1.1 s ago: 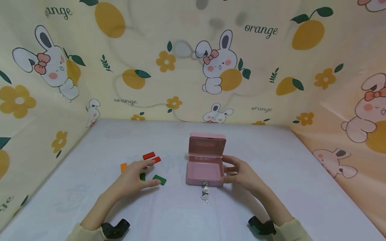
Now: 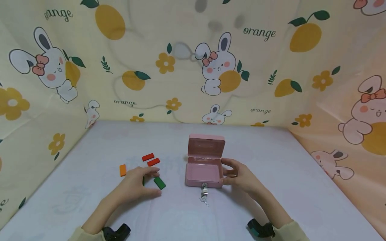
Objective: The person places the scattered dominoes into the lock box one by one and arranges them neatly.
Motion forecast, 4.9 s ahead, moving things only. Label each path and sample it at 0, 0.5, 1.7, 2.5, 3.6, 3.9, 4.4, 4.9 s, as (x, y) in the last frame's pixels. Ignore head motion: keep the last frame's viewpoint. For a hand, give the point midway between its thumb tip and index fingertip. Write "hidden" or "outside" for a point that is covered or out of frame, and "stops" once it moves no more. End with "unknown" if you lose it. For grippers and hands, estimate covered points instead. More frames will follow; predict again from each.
green domino: (159, 183) (160, 183) (159, 182) (160, 173) (187, 165) (190, 165) (198, 165) (208, 169)
left hand: (164, 181) (166, 181) (165, 180) (165, 172) (192, 164) (195, 165) (203, 165) (213, 167)

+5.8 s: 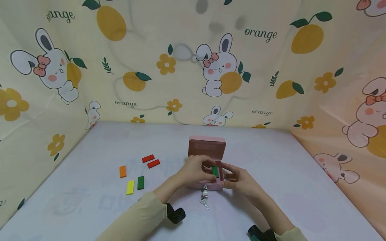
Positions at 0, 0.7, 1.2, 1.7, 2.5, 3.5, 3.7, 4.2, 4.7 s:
left hand: (220, 172) (223, 175) (223, 174) (223, 173) (204, 166) (147, 173) (147, 176) (149, 179) (148, 180)

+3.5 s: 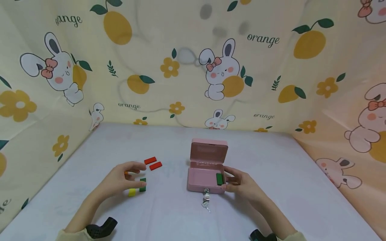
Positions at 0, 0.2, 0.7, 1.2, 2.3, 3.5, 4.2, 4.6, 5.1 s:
green domino: (143, 185) (143, 185) (143, 185) (142, 183) (143, 184) (143, 181) (144, 177) stops

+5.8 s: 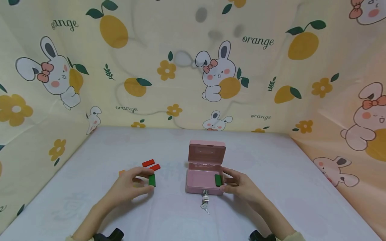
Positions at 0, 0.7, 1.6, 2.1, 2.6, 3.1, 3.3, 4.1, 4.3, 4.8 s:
green domino: (152, 181) (158, 169) (192, 168) (201, 172) (209, 176) (212, 177) stops
left hand: (157, 181) (163, 170) (198, 169) (206, 172) (214, 175) (217, 176) stops

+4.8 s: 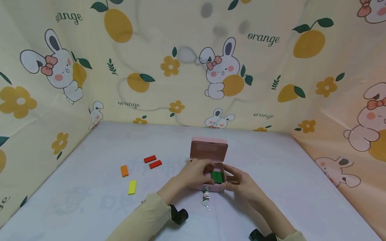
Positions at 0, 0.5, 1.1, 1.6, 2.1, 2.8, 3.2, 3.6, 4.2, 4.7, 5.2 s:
left hand: (218, 175) (218, 175) (218, 175) (218, 175) (218, 175) (218, 174) (212, 170) (193, 171) (160, 171) (143, 181) (142, 184)

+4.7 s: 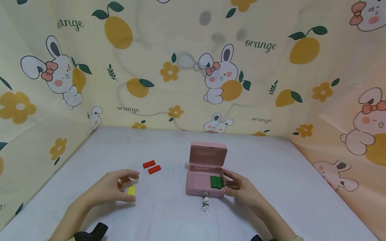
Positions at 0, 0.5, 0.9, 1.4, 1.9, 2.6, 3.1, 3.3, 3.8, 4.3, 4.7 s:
yellow domino: (131, 191) (131, 191) (131, 191) (131, 192) (132, 192) (133, 191) (134, 192) (134, 192) (139, 191) stops

